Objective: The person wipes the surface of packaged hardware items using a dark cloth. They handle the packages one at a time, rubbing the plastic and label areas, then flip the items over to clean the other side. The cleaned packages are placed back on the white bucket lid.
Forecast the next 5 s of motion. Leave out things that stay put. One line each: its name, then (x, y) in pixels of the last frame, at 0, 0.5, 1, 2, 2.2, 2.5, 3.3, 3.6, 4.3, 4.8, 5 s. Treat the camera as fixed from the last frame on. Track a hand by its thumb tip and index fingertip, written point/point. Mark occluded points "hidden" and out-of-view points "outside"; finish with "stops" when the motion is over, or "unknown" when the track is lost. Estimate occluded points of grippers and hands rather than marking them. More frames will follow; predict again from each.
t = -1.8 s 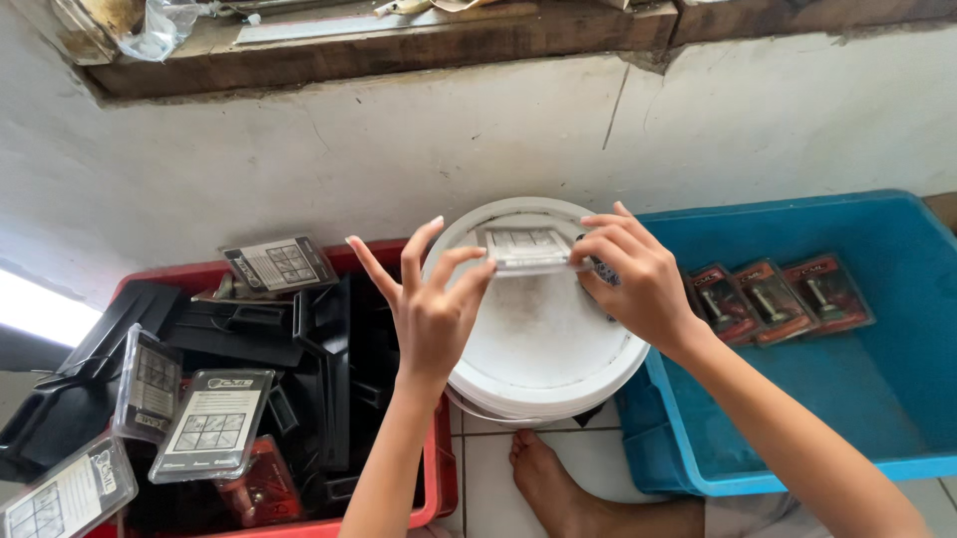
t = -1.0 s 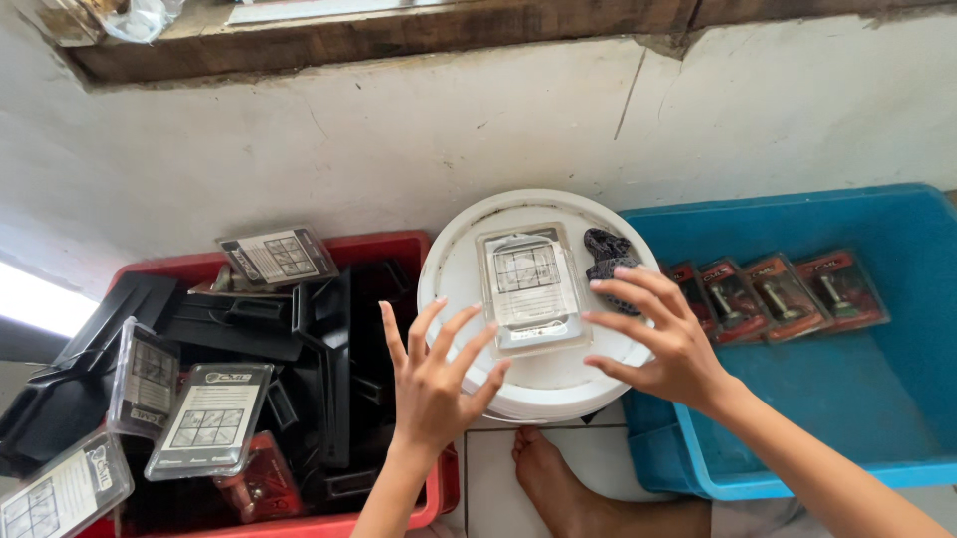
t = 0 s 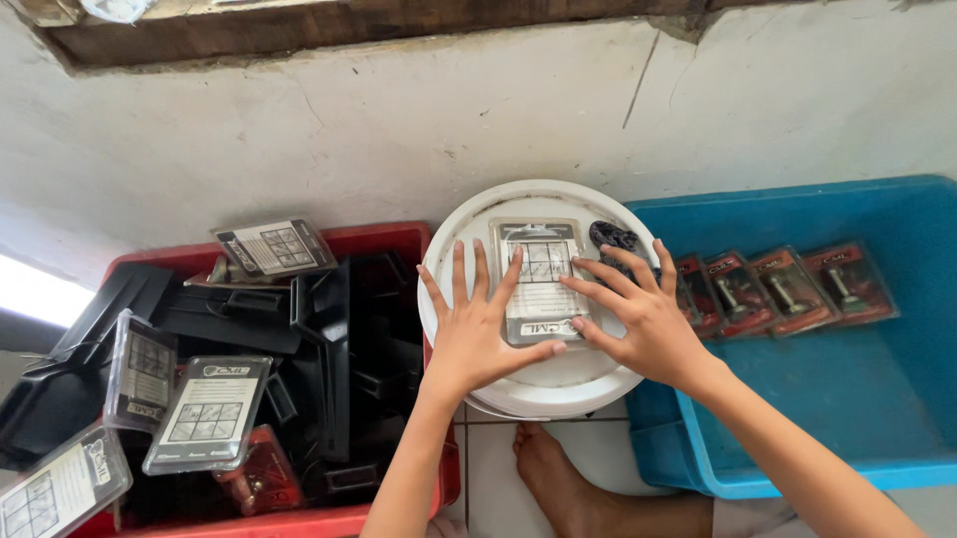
dark patterned cloth: (616, 247) (624, 271) (599, 243) (571, 273) (566, 250) (559, 229) (578, 266) (572, 237) (575, 247) (575, 264) (569, 244)
left hand: (566, 354)/(519, 249) (562, 364)/(516, 254) (569, 363)/(515, 254) (564, 366)/(510, 254) (565, 364)/(509, 253) (565, 362)/(507, 253) (567, 359)/(511, 251) (576, 355)/(513, 248) (574, 356)/(507, 248) (574, 352)/(500, 249) (575, 350)/(499, 250)
right hand: (571, 321)/(563, 280) (636, 259)/(638, 222) (607, 254)/(605, 242) (574, 298)/(567, 273) (575, 271)/(568, 249) (571, 241)/(566, 231) (584, 289)/(581, 278) (586, 256)/(571, 245) (594, 272)/(576, 253) (596, 283)/(582, 266) (585, 262)/(572, 244)

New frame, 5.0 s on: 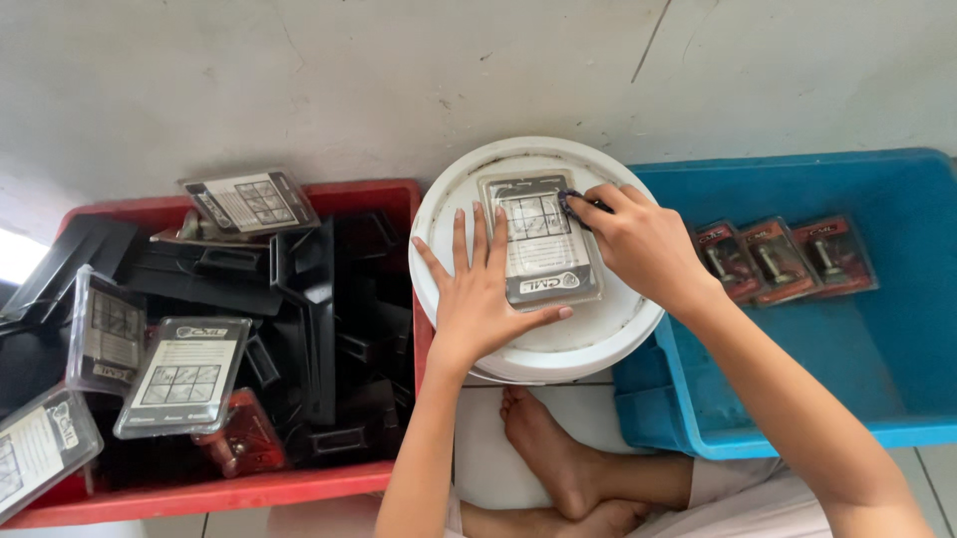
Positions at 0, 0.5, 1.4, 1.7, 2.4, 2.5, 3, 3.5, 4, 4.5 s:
dark patterned cloth: (577, 203) (587, 240) (574, 207) (579, 211) (560, 213) (561, 204) (585, 245) (577, 205) (574, 187) (587, 199)
right hand: (589, 224)/(577, 205) (600, 265)/(590, 244) (594, 231)/(581, 217) (597, 233)/(582, 221) (588, 227)/(567, 219) (586, 220)/(567, 212) (611, 261)/(595, 259) (592, 222)/(580, 214) (577, 197)/(579, 190) (599, 221)/(594, 221)

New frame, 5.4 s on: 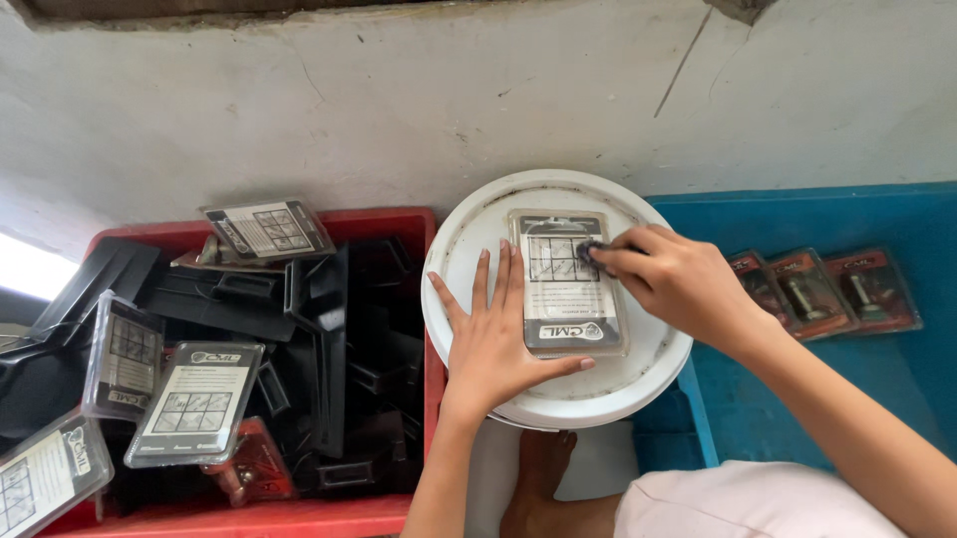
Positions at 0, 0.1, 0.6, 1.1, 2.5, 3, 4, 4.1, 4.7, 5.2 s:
dark patterned cloth: (594, 254) (599, 243) (609, 314) (597, 222) (603, 259) (605, 268) (612, 299) (613, 317) (617, 314) (605, 237)
right hand: (613, 266)/(611, 269) (617, 255)/(613, 254) (626, 330)/(612, 326) (614, 235)/(598, 219) (608, 282)/(603, 261) (615, 287)/(608, 273) (625, 318)/(624, 323) (627, 334)/(631, 339) (636, 320)/(618, 318) (621, 248)/(608, 232)

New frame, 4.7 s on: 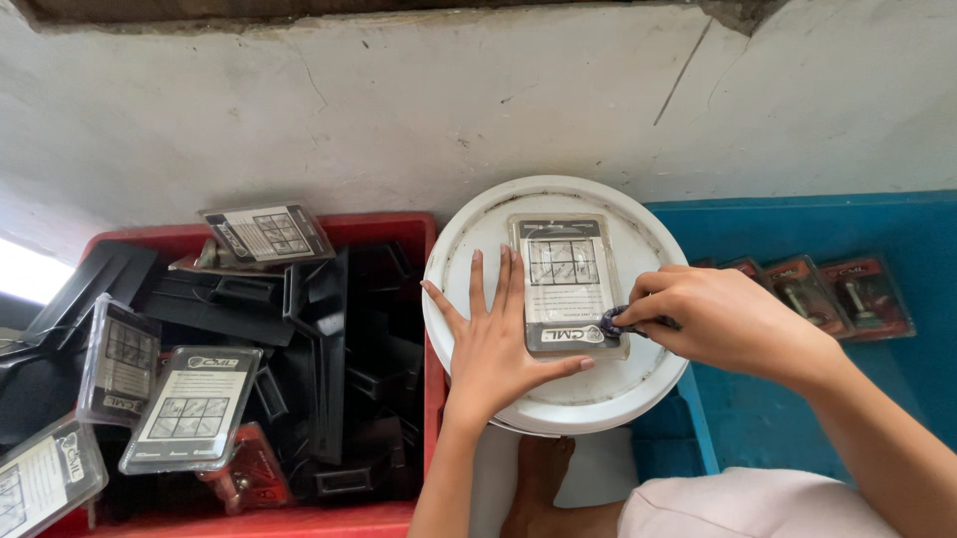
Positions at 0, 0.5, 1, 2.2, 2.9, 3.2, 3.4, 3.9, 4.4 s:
dark patterned cloth: (618, 321) (605, 244) (608, 261) (607, 253) (608, 260) (618, 308) (618, 337) (613, 285) (614, 315)
right hand: (637, 327)/(619, 325) (621, 256)/(609, 239) (612, 274)/(602, 263) (620, 272)/(600, 256) (618, 276)/(603, 257) (629, 332)/(620, 325) (632, 355)/(626, 358) (633, 294)/(619, 287) (624, 319)/(612, 307)

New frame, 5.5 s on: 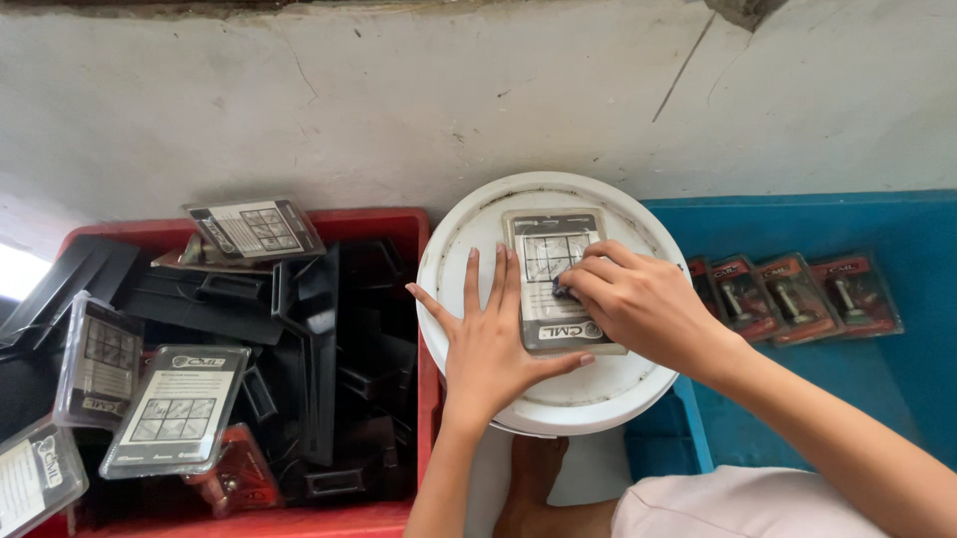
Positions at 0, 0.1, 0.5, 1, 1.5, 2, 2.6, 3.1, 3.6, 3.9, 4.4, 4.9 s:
dark patterned cloth: (565, 288) (567, 288) (567, 296) (564, 303) (570, 311) (568, 286) (568, 284) (583, 291) (578, 245) (577, 261) (574, 265) (563, 261)
left hand: (594, 357)/(510, 248) (594, 358)/(511, 247) (596, 360)/(512, 249) (593, 356)/(506, 253) (594, 359)/(510, 254) (599, 358)/(513, 253) (594, 361)/(511, 257) (595, 361)/(512, 252) (597, 356)/(520, 248) (594, 351)/(524, 250) (606, 346)/(529, 232) (603, 384)/(526, 239)
right hand: (576, 288)/(571, 281) (576, 295)/(571, 281) (586, 303)/(572, 296) (589, 303)/(576, 306) (608, 314)/(575, 315) (608, 290)/(571, 288) (606, 286)/(572, 284) (627, 295)/(591, 295) (606, 244)/(582, 243) (602, 267)/(580, 258) (608, 266)/(575, 263) (576, 271)/(570, 264)

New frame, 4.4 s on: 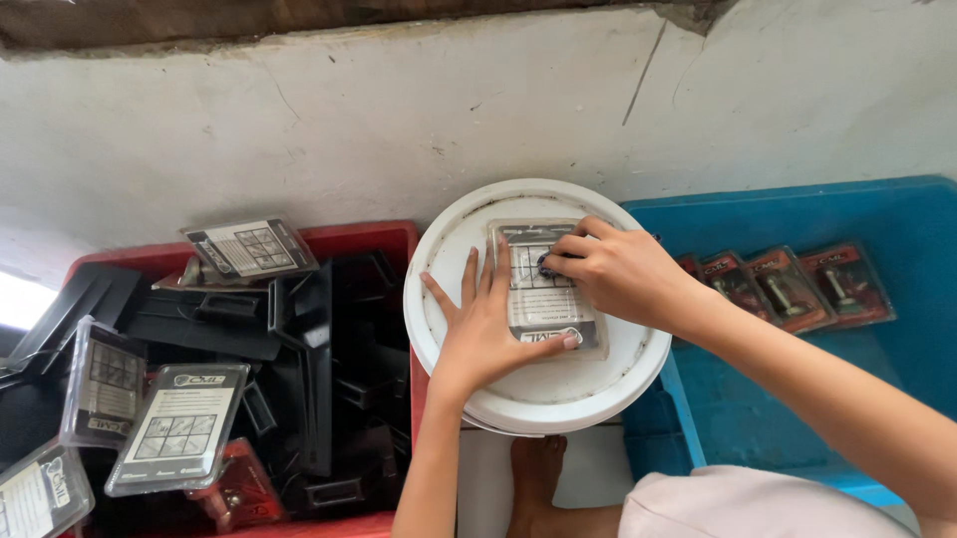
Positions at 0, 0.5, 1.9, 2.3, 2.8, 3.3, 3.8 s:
dark patterned cloth: (549, 265) (539, 262) (531, 226) (537, 225) (586, 269) (583, 242) (594, 304)
left hand: (577, 340)/(501, 235) (577, 377)/(499, 242) (569, 369)/(494, 244) stops
right hand: (581, 264)/(550, 263) (552, 271)/(546, 265) (561, 238)/(537, 239) (571, 235)/(547, 238) (619, 280)/(601, 285) (612, 247)/(594, 249) (620, 322)/(610, 328)

